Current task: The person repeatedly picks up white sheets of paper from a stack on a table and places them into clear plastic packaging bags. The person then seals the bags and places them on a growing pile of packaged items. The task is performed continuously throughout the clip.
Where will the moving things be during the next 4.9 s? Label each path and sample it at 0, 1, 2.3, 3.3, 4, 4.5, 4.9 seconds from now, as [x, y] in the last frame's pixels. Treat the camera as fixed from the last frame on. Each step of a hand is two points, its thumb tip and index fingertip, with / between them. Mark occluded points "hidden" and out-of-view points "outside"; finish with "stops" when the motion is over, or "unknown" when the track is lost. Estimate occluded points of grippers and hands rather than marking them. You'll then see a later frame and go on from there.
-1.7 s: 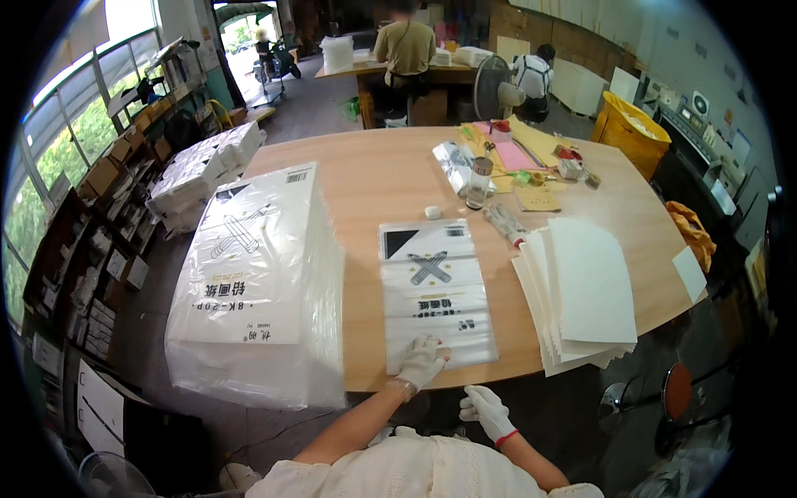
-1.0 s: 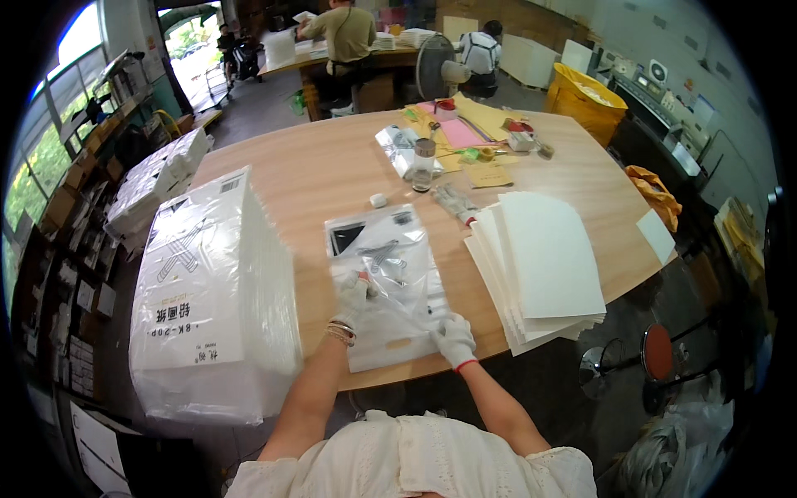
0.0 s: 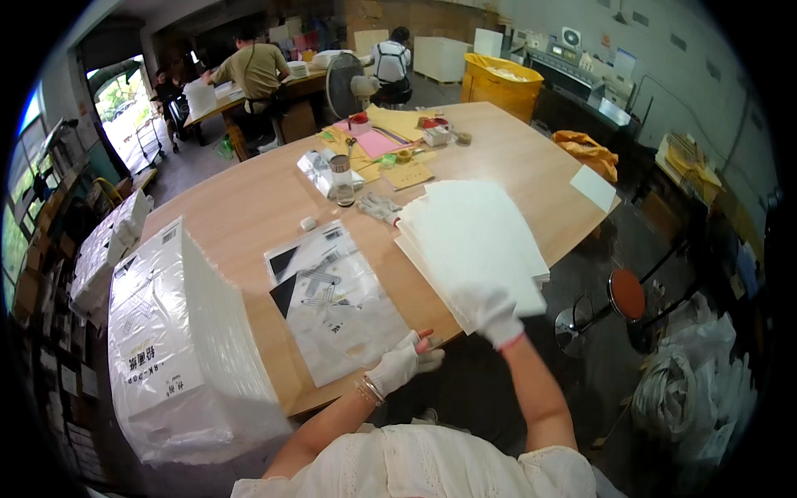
clear printed plastic bag: [339, 314] [351, 307] [357, 342] [152, 315] stops
bundle of white paper sheets: [486, 251] [402, 344] [355, 334] [152, 310] stops
clear printed plastic bag: [306, 245] [306, 245] [306, 245] [306, 245] [332, 298] [330, 300] [337, 307]
left hand: [423, 342]/[429, 336] [408, 352]/[410, 334] [335, 419]/[335, 417] [309, 422]/[311, 420] [313, 309]/[316, 306] [339, 305]/[334, 291] [371, 331]/[369, 315]
right hand: [455, 309]/[460, 298] [418, 358]/[416, 342] [439, 393]/[437, 377] [358, 394]/[354, 394] [377, 329]/[381, 323] [371, 341]/[367, 333] [480, 268]/[483, 249]

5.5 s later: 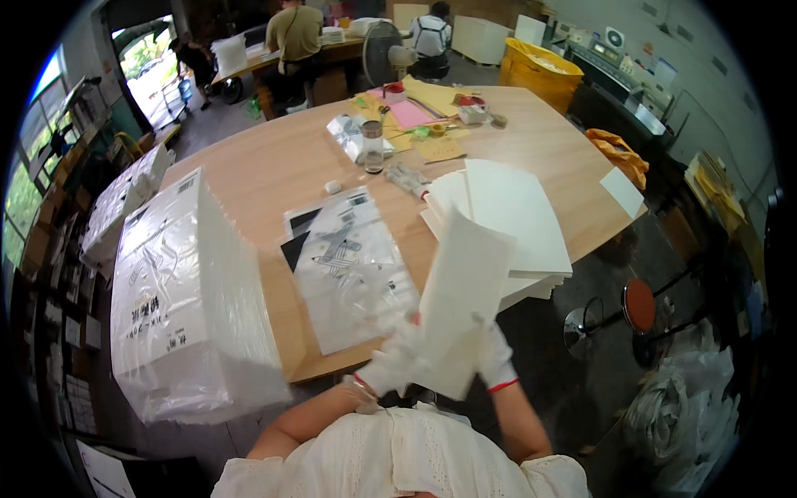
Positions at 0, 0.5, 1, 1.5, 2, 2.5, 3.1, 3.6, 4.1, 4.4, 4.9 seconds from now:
clear printed plastic bag: [351, 284] [345, 276] [357, 262] [372, 318] [369, 310] [151, 270] [158, 272] stops
bundle of white paper sheets: [458, 305] [412, 315] [381, 314] [376, 328] [368, 302] [149, 257] [158, 267] stops
clear printed plastic bag: [326, 212] [326, 212] [326, 212] [326, 212] [326, 212] [326, 212] [326, 212] [355, 253] [357, 259] [359, 267] [356, 275]
bundle of white paper sheets: [523, 215] [523, 215] [523, 215] [523, 215] [523, 215] [523, 215] [523, 215] [523, 215] [523, 215] [525, 220] [474, 288]
left hand: [421, 363]/[421, 324] [364, 278]/[366, 260] [378, 317]/[382, 299] [340, 393]/[337, 387] [343, 382]/[342, 380] [116, 393]/[119, 395] [369, 342]/[362, 331] [354, 295]/[353, 299] [356, 254]/[354, 239] [346, 278]/[337, 258] [431, 325]/[438, 321]
right hand: [488, 327]/[475, 322] [452, 360]/[452, 351] [424, 281]/[433, 274] [436, 361]/[434, 340] [445, 366]/[446, 351] [245, 356]/[237, 360] [408, 370]/[405, 366] [373, 299]/[369, 304] [359, 302]/[359, 293] [484, 265]/[490, 253] [467, 342]/[466, 332]

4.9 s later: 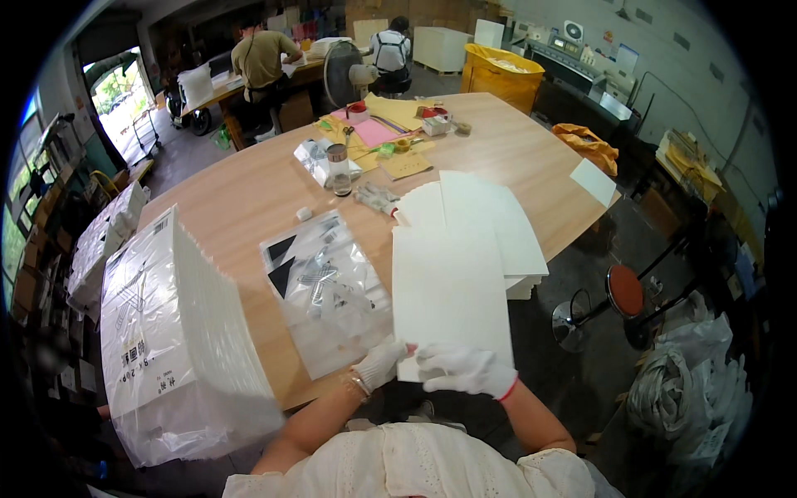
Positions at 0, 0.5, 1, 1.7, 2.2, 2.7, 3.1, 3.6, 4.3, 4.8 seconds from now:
clear printed plastic bag: [331, 299] [331, 299] [354, 291] [368, 347] [356, 334] [134, 322] [143, 317] stops
bundle of white paper sheets: [451, 299] [456, 306] [383, 335] [368, 345] [354, 327] [129, 311] [141, 311] stops
clear printed plastic bag: [299, 235] [299, 235] [299, 235] [299, 235] [299, 235] [299, 235] [299, 235] [316, 283] [323, 288] [327, 301]
left hand: [413, 341]/[420, 335] [387, 352]/[372, 318] [396, 334]/[392, 315] [347, 422]/[346, 416] [337, 396]/[338, 393] [115, 426]/[114, 420] [307, 418]/[310, 414] [353, 328]/[349, 333] [329, 288]/[322, 269] [375, 334]/[372, 321]
right hand: [450, 353]/[447, 343] [440, 350]/[447, 331] [408, 323]/[420, 308] [433, 392]/[428, 374] [428, 370]/[423, 366] [220, 400]/[214, 402] [361, 391]/[356, 390] [378, 344]/[372, 346] [353, 333]/[348, 320] [478, 256]/[483, 245]

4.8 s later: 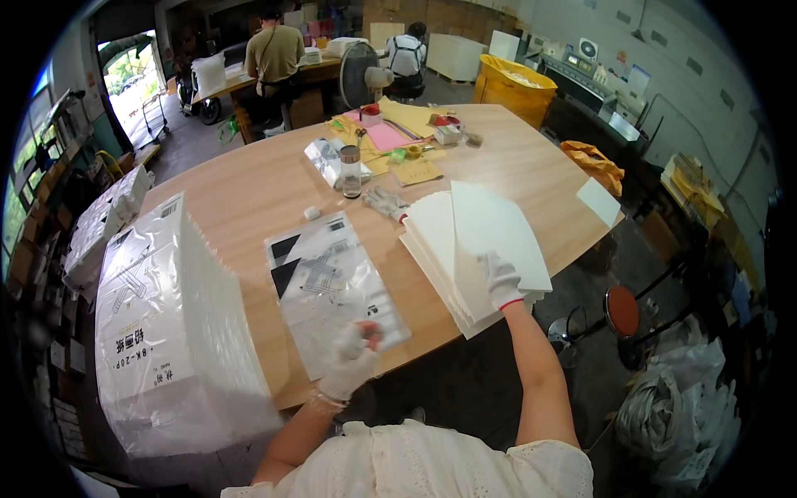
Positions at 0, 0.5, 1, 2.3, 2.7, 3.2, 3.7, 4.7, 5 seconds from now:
clear printed plastic bag: [331, 305] [337, 305] [328, 308] [365, 352] [353, 340] [136, 307] stops
bundle of white paper sheets: [501, 237] [448, 333] [412, 340] [363, 350] [350, 333] [133, 295] [139, 300] stops
clear printed plastic bag: [306, 235] [306, 235] [306, 235] [306, 235] [306, 235] [306, 235] [306, 235] [325, 280] [332, 292]
left hand: [377, 340]/[376, 327] [408, 380]/[408, 363] [327, 307]/[320, 288] [345, 420]/[343, 412] [336, 407]/[336, 405] [103, 419]/[104, 418] [331, 397]/[331, 393] [324, 282]/[320, 269] [331, 301]/[327, 279]
right hand: [481, 268]/[486, 257] [495, 346]/[482, 343] [440, 390]/[437, 375] [423, 405]/[417, 387] [433, 375]/[431, 365] [229, 382]/[222, 388] [369, 391]/[365, 387] [331, 313]/[333, 294] [380, 354]/[376, 339]

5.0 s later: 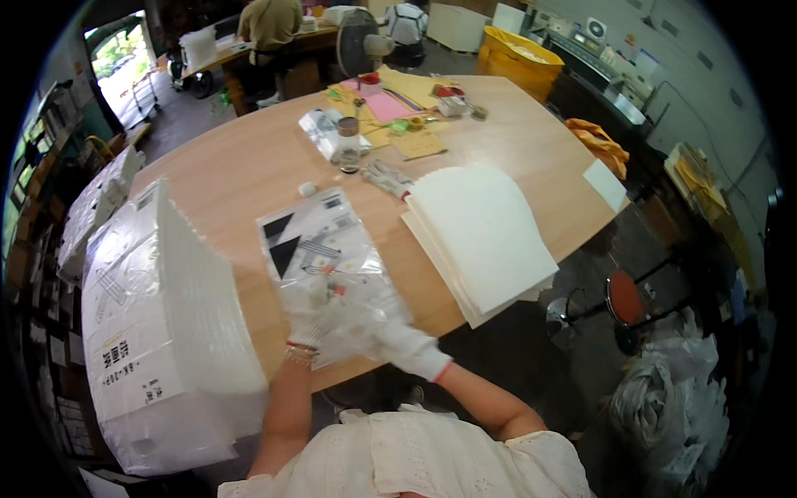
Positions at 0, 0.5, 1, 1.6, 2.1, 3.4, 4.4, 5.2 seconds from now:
clear printed plastic bag: [334, 284] [339, 293] [339, 293] [331, 278] [336, 279] [364, 285] [365, 318] [123, 311]
bundle of white paper sheets: [483, 233] [489, 238] [458, 295] [411, 332] [482, 321] [380, 337] [363, 310] [123, 304]
left hand: [332, 288]/[327, 265] [431, 347]/[435, 335] [426, 391]/[424, 350] [342, 277]/[334, 262] [381, 323]/[381, 303] [328, 344]/[318, 333] [340, 389]/[344, 386] [288, 414]/[289, 410]
right hand: [384, 345]/[379, 329] [493, 299]/[493, 287] [448, 349]/[447, 334] [460, 370]/[455, 367] [491, 376]/[493, 375] [414, 315]/[422, 299] [445, 343]/[439, 338] [343, 393]/[336, 389]

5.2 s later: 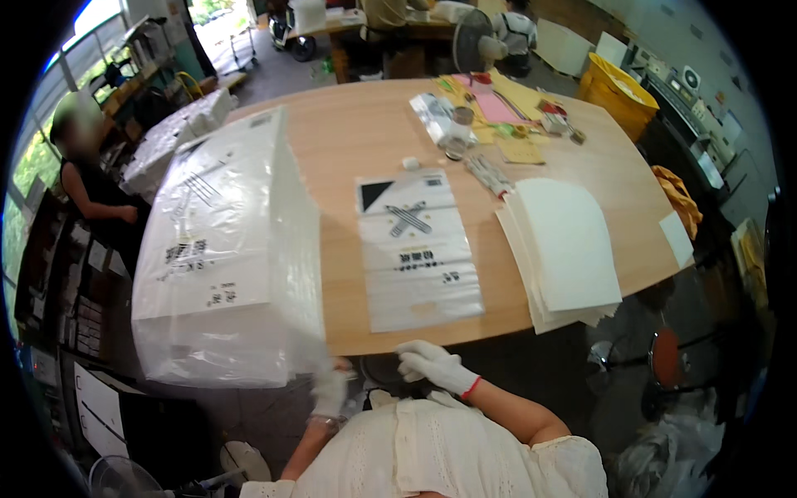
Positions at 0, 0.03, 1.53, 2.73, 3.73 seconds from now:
clear printed plastic bag: [417, 249] [417, 249] [426, 263] [412, 258] [429, 285]
bundle of white paper sheets: [568, 243] [568, 243] [578, 249] [471, 330] [434, 312]
left hand: [334, 369]/[336, 365] [365, 367]/[369, 365] [415, 267]/[414, 247] [449, 282]/[444, 260] [380, 351]/[375, 343]
right hand: [404, 358]/[396, 354] [423, 357]/[417, 353] [549, 309]/[564, 280] [496, 369]/[497, 356] [483, 351]/[486, 332]

